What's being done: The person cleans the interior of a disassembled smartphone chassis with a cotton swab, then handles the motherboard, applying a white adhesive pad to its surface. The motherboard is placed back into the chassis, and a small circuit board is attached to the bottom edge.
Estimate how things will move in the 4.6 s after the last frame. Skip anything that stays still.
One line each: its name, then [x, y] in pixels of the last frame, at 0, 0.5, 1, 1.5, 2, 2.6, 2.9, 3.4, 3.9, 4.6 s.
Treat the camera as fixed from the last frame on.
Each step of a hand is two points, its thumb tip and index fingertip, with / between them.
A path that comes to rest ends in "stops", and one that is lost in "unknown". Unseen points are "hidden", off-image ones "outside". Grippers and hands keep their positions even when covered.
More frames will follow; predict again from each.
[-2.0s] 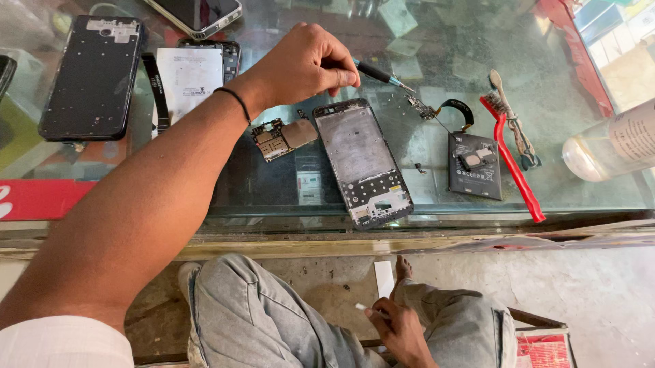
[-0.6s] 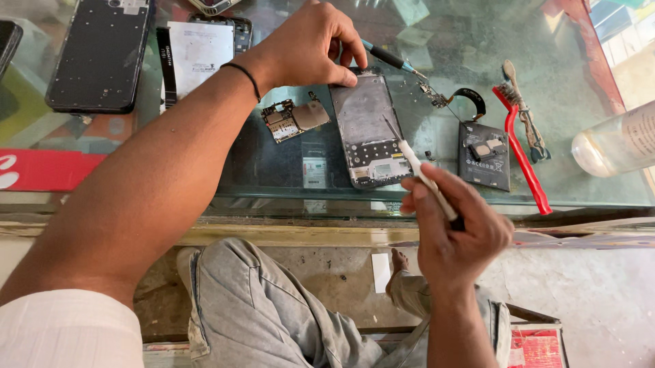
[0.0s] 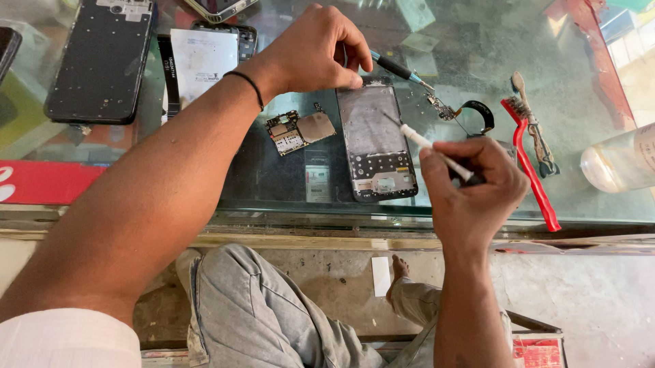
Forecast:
white-handled screwdriver: [432, 149] [418, 204] [414, 200] [403, 203] [420, 199] [411, 198] [413, 198] [420, 195] [424, 193] [414, 194]
left hand: [359, 84]/[364, 70] [350, 82]/[373, 72] [363, 107]/[374, 80] [363, 109]/[375, 83] [362, 110]/[372, 84] [358, 112]/[370, 87] [356, 111]/[384, 96] [356, 117]/[382, 96] stops
right hand: [431, 149]/[440, 153] [417, 200]/[429, 204] [406, 195]/[417, 200] [408, 194]/[416, 203] [414, 193]/[422, 202] [417, 194]/[424, 199] [418, 193]/[428, 180] [416, 193]/[424, 178] [417, 196]/[423, 182] [412, 197]/[419, 183]

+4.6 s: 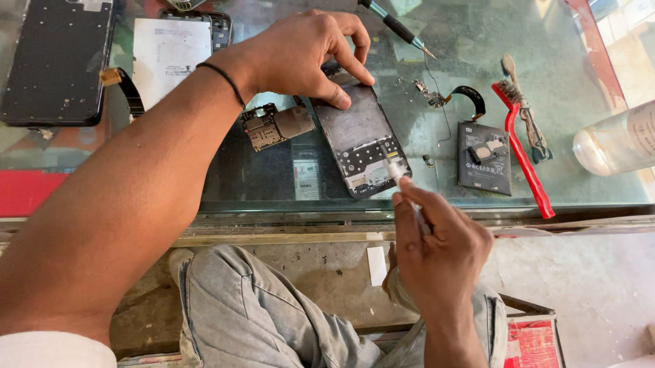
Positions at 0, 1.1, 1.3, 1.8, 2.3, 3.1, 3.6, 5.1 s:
white-handled screwdriver: [407, 189] [450, 44] [455, 52] [471, 80] stops
black and teal screwdriver: [398, 28] [398, 28] [391, 18] [516, 101] [408, 194] [408, 192] [400, 196] [403, 195]
right hand: [405, 192]/[412, 177] [455, 48]/[458, 30] [396, 42]/[406, 21] [476, 110]/[552, 84] [401, 196]/[416, 175] [401, 199]/[409, 186] stops

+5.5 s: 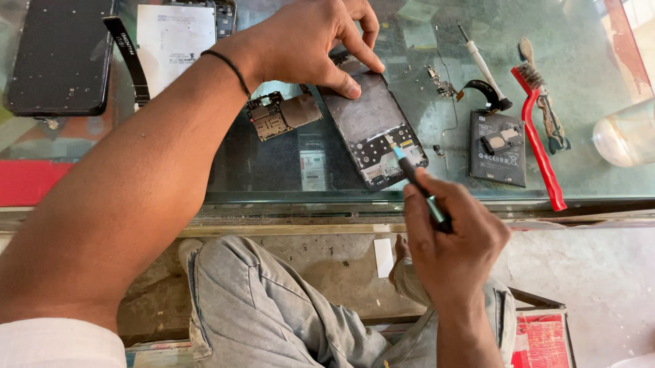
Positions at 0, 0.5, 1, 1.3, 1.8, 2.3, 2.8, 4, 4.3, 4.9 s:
black and teal screwdriver: [418, 182] [408, 185] [428, 176] [427, 179] [429, 178] [427, 177] [404, 189] [441, 112] stops
phone motherboard: [285, 113] [285, 113] [285, 113] [285, 113] [285, 113] [285, 113] [285, 113] [285, 113] [285, 113] [280, 84]
tiny black phone component: [438, 150] [438, 150] [438, 150] [438, 150] [438, 150] [438, 150] [438, 150] [438, 150] [435, 143] [470, 134]
left hand: [353, 101]/[378, 70] [351, 102]/[379, 68] [349, 102]/[375, 72] [347, 102]/[376, 73] [349, 104]/[377, 73] [348, 105]/[376, 73] [350, 102]/[375, 71] [355, 18]/[354, 24] unknown
right hand: [415, 185]/[424, 172] [408, 187]/[418, 173] [424, 179]/[435, 165] [416, 183]/[427, 170] [426, 181]/[437, 166] [417, 187]/[425, 172] [398, 198]/[407, 182] [443, 152]/[445, 140] [442, 152]/[445, 140] [469, 135]/[478, 127]

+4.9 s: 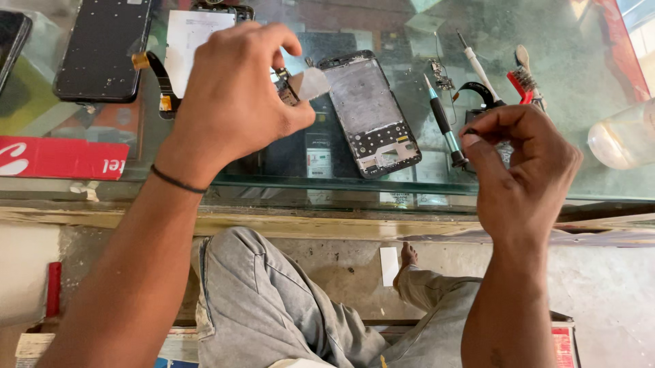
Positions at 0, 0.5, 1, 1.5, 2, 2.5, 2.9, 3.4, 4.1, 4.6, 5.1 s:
phone motherboard: [299, 86] [364, 107] [375, 123] [367, 133] [365, 135] [368, 141] [368, 142] [376, 141] [375, 140] [377, 139] [377, 145]
tiny black phone component: [470, 133] [424, 133] [411, 137] [422, 133] [421, 112] [411, 126] [421, 126] [429, 121] [428, 121] [430, 121] [417, 123]
left hand: [303, 101]/[295, 57] [349, 136]/[367, 79] [374, 147]/[370, 113] [379, 139]/[354, 107] [380, 146]/[354, 106] [383, 151]/[363, 125] [384, 150]/[361, 125] [378, 153]/[371, 154] [374, 157]/[376, 160] [373, 153]/[373, 155] [409, 188]/[388, 152]
right hand: [471, 136]/[479, 129] [436, 138]/[436, 129] [412, 140]/[422, 127] [420, 133]/[437, 124] [426, 114]/[444, 110] [421, 132]/[431, 117] [428, 128]/[449, 124] [433, 122]/[449, 121] [432, 121]/[444, 116] [430, 122]/[438, 115] [426, 121]/[427, 115]

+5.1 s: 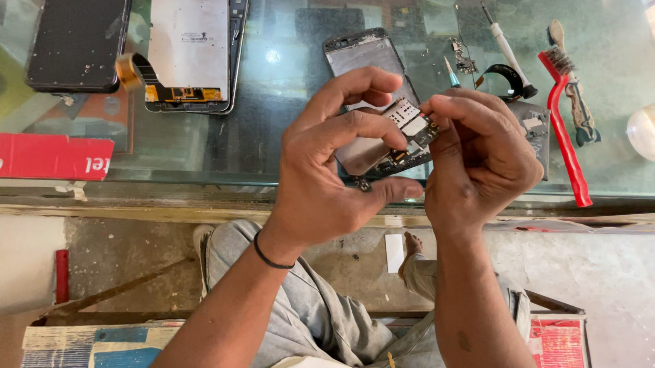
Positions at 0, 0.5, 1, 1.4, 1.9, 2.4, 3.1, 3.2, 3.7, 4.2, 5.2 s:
phone motherboard: [383, 140] [368, 127] [362, 124] [371, 119] [376, 114] [378, 114] [380, 118] [380, 119] [380, 116] [381, 109] [381, 108]
tiny black phone component: [431, 116] [426, 108] [401, 118] [402, 125] [408, 125] [408, 123] [410, 122] [407, 124] [403, 121] [405, 112] hidden
left hand: [419, 190]/[396, 149] [417, 192]/[387, 129] [402, 187]/[383, 81] [370, 129]/[376, 84] [377, 130]/[384, 101] [378, 128]/[380, 100] [389, 132]/[382, 113] [389, 129]/[381, 113] [384, 126]/[382, 112] [387, 126]/[388, 104] [387, 120]/[387, 107]
right hand: [440, 111]/[442, 105] [431, 109]/[436, 100] [402, 122]/[414, 113] [406, 131]/[418, 120] [414, 131]/[423, 122] [415, 131]/[423, 123] [423, 130]/[429, 120] [421, 130]/[426, 121] [410, 123]/[428, 112] [413, 117]/[427, 106] [411, 118]/[429, 109]

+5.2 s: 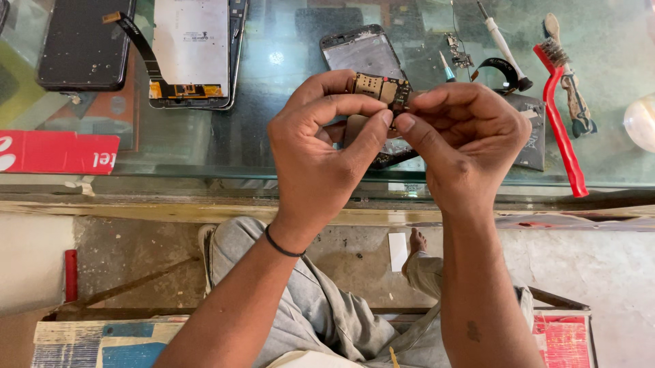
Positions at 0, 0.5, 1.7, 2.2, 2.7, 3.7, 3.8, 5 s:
phone motherboard: [376, 104] [382, 109] [377, 113] [372, 115] [375, 118] stops
left hand: [381, 115]/[381, 102] [381, 123]/[378, 102] [379, 122]/[362, 117] [377, 124]/[335, 116] [383, 123]/[333, 100] [377, 124]/[335, 94] [376, 124]/[334, 96] [380, 128]/[329, 96]
right hand: [405, 114]/[422, 105] [411, 111]/[438, 109] [405, 118]/[442, 117] [402, 118]/[441, 117] [405, 119]/[450, 112] [401, 122]/[445, 110] [401, 124]/[447, 108] [401, 125]/[455, 105]

